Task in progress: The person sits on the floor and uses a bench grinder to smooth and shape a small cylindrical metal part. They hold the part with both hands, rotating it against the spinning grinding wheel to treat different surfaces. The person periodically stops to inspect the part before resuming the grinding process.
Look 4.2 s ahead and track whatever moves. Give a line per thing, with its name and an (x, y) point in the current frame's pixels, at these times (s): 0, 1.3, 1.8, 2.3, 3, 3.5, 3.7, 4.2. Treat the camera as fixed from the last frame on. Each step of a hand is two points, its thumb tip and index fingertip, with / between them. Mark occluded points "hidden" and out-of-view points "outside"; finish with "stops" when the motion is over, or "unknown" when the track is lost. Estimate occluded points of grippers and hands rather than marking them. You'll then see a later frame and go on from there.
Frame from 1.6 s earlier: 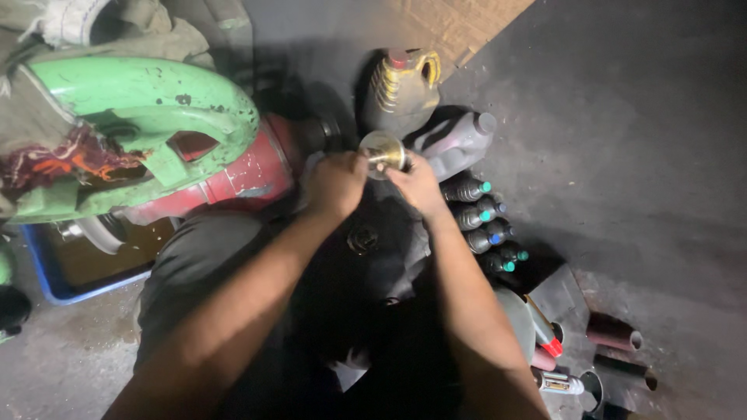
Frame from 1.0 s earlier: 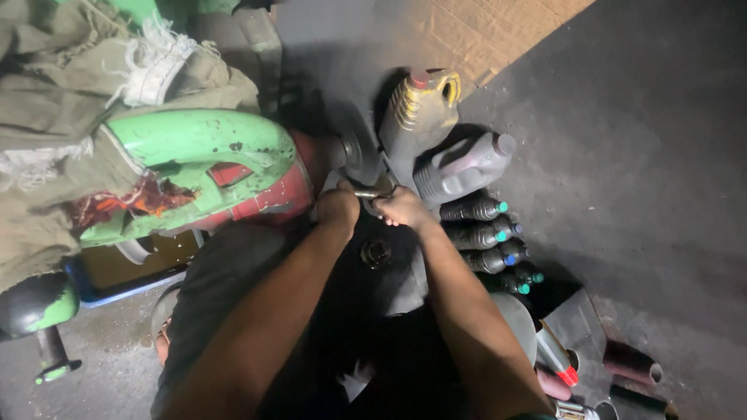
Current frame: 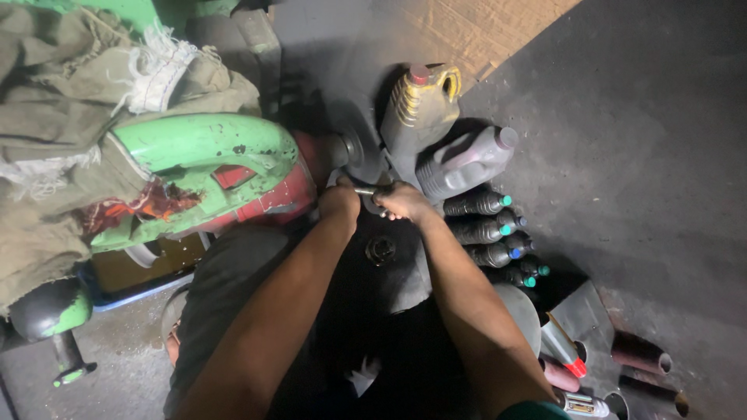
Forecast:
metal shaft with round disc flange: (373, 191) (378, 190) (398, 174) (375, 194) (374, 194) (399, 143) (401, 151) (378, 191)
left hand: (341, 180)/(344, 195) (345, 177)/(349, 195) (373, 170)/(370, 186) (343, 183)/(345, 198) (346, 185)/(342, 197) (374, 150)/(368, 159) (383, 169)/(376, 168) (348, 181)/(347, 192)
right hand: (375, 198)/(383, 203) (383, 197)/(385, 203) (399, 193)/(401, 189) (381, 202)/(389, 215) (380, 200)/(392, 210) (396, 164)/(395, 163) (408, 169)/(409, 168) (384, 196)/(389, 205)

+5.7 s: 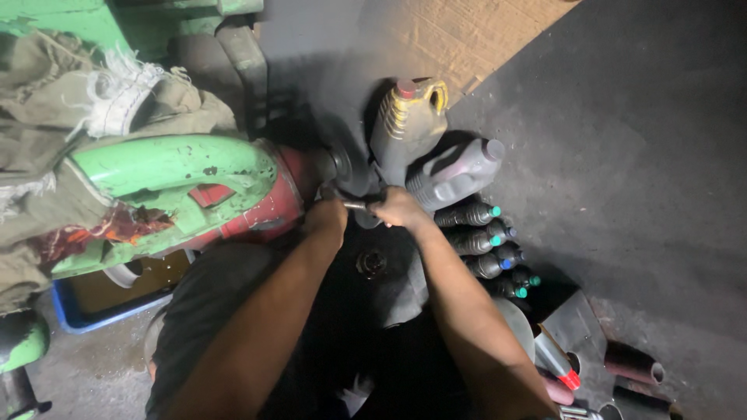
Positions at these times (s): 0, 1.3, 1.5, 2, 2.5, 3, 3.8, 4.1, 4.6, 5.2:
metal shaft with round disc flange: (363, 207) (360, 208) (361, 201) (385, 190) (380, 205) (366, 205) (379, 187) (364, 206) (394, 181) (375, 199)
left hand: (330, 197)/(329, 204) (333, 201)/(328, 201) (333, 194)/(330, 198) (374, 203)/(365, 210) (358, 207)/(351, 209) (332, 191)/(330, 209) (346, 177)/(350, 195) (338, 194)/(344, 212) (370, 182)/(366, 194) (352, 184)/(349, 197)
right hand: (371, 206)/(383, 211) (369, 209)/(380, 214) (371, 205)/(381, 205) (388, 207)/(392, 187) (389, 208)/(390, 196) (370, 214)/(371, 215) (378, 197)/(378, 200) (370, 210)/(381, 219) (392, 199)/(392, 199) (380, 205)/(388, 211)

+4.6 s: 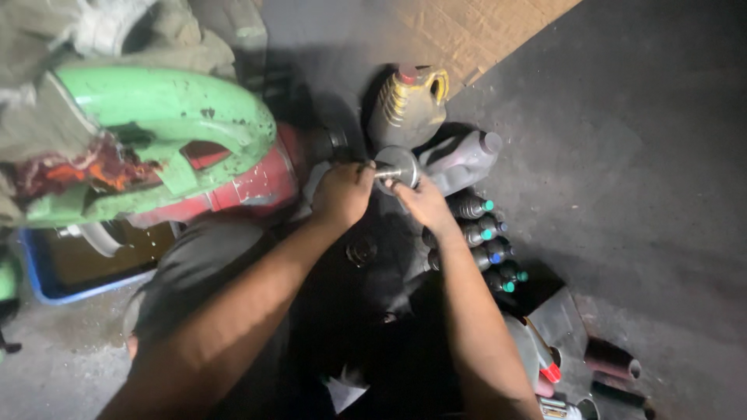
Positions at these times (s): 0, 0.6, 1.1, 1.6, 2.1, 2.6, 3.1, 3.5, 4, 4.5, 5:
metal shaft with round disc flange: (393, 170) (372, 188) (371, 181) (389, 171) (380, 163) (362, 189) (373, 178) (372, 189) (367, 172) (381, 176) (365, 188)
left hand: (370, 168)/(365, 182) (351, 171)/(346, 186) (332, 169)/(337, 186) (362, 175)/(358, 181) (349, 166)/(347, 166) (332, 173)/(330, 187) (344, 165)/(340, 173) (348, 181)/(344, 184) (328, 162)/(338, 182) (359, 186)/(354, 192) (336, 180)/(337, 192)
right hand: (390, 189)/(390, 188) (377, 194)/(385, 201) (371, 189)/(376, 191) (389, 184)/(392, 182) (390, 179)/(393, 181) (371, 192)/(381, 197) (374, 186)/(374, 189) (380, 194)/(384, 196) (371, 183)/(373, 187) (378, 191)/(376, 187) (371, 195)/(376, 196)

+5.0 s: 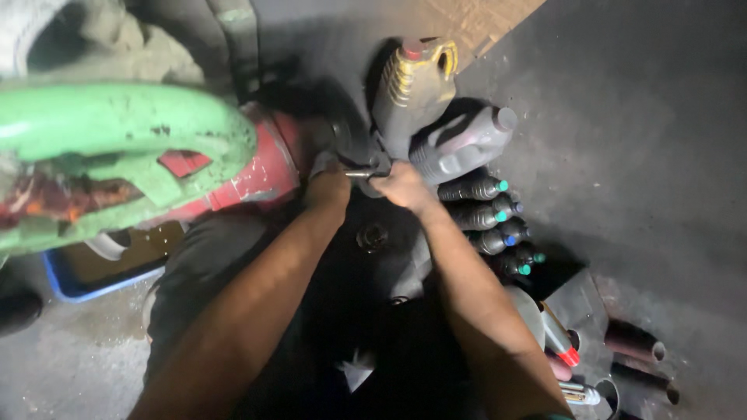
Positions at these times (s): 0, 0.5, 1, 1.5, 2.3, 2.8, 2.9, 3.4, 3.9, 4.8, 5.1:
metal shaft with round disc flange: (368, 174) (375, 158) (365, 168) (368, 164) (369, 172) (374, 157) (370, 167) (369, 162) (370, 169) (441, 179) (425, 157)
left hand: (336, 167)/(339, 179) (344, 149)/(346, 162) (329, 154)/(331, 172) (329, 156)/(331, 171) (332, 161)/(340, 178) (344, 157)/(350, 172) (335, 159)/(338, 173) (337, 152)/(340, 162) (340, 146)/(346, 168) (426, 175)/(418, 172) (401, 170)/(409, 163)
right hand: (373, 182)/(380, 182) (380, 169)/(381, 166) (369, 178)/(372, 184) (369, 175)/(370, 174) (372, 179)/(375, 184) (379, 173)/(380, 174) (375, 174)/(378, 178) (375, 167)/(379, 172) (380, 177)/(379, 175) (432, 186)/(433, 154) (440, 174)/(436, 144)

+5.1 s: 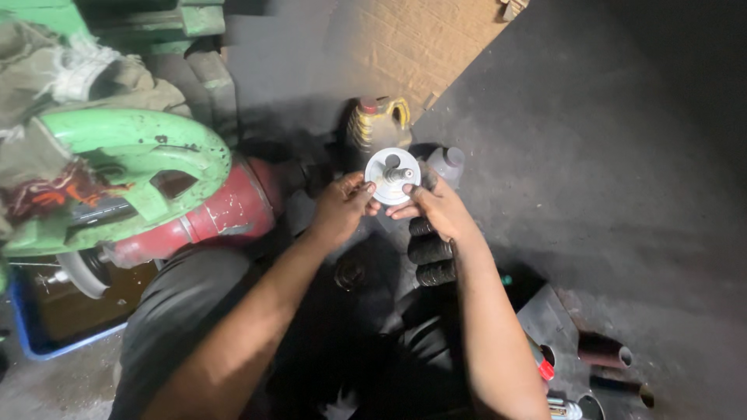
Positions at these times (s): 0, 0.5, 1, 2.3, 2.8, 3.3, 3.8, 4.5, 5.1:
metal shaft with round disc flange: (393, 175) (397, 160) (386, 176) (340, 206) (352, 209) (346, 197) (347, 190) (349, 169) (343, 160)
left hand: (375, 187)/(381, 182) (375, 184)/(380, 176) (372, 182)/(386, 197) (314, 201)/(313, 198) (326, 212)/(324, 213) (327, 220)/(321, 216) (316, 202)/(321, 205) (317, 185)/(316, 188) (312, 182)/(310, 181)
right hand: (407, 187)/(401, 165) (398, 182)/(405, 159) (403, 178)/(411, 160) (348, 209)/(351, 222) (361, 214)/(367, 224) (354, 202)/(358, 199) (352, 199)/(357, 194) (356, 181)/(363, 180) (351, 166)/(358, 161)

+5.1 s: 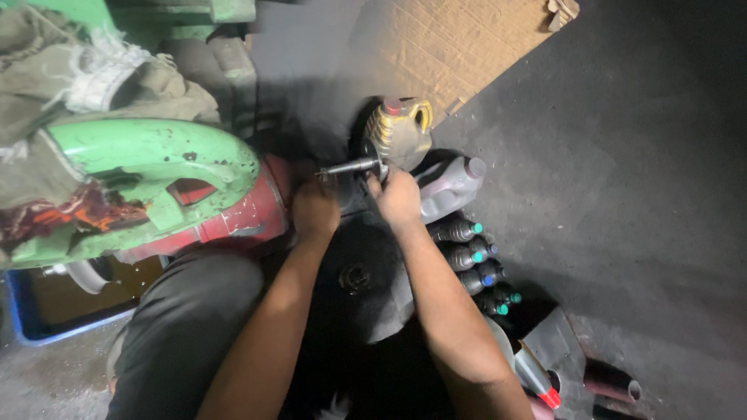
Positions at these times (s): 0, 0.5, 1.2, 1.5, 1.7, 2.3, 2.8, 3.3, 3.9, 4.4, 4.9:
metal shaft with round disc flange: (360, 166) (378, 189) (370, 210) (355, 212) (353, 210) (368, 202) (355, 184) (354, 203) (366, 205) (367, 215) (359, 244)
left hand: (324, 185)/(321, 182) (341, 195)/(338, 207) (344, 210)/(340, 217) (331, 207)/(328, 210) (327, 213)/(325, 205) (337, 202)/(335, 207) (325, 201)/(320, 193) (334, 201)/(332, 215) (366, 224)/(354, 231) (341, 232)/(335, 225) (368, 228)/(349, 228)
right hand: (369, 175)/(377, 169) (385, 202)/(394, 200) (378, 222)/(377, 214) (370, 211)/(378, 215) (368, 208)/(377, 218) (380, 205)/(389, 202) (367, 196)/(374, 186) (366, 214)/(374, 196) (381, 213)/(379, 198) (371, 226)/(377, 231) (396, 222)/(397, 194)

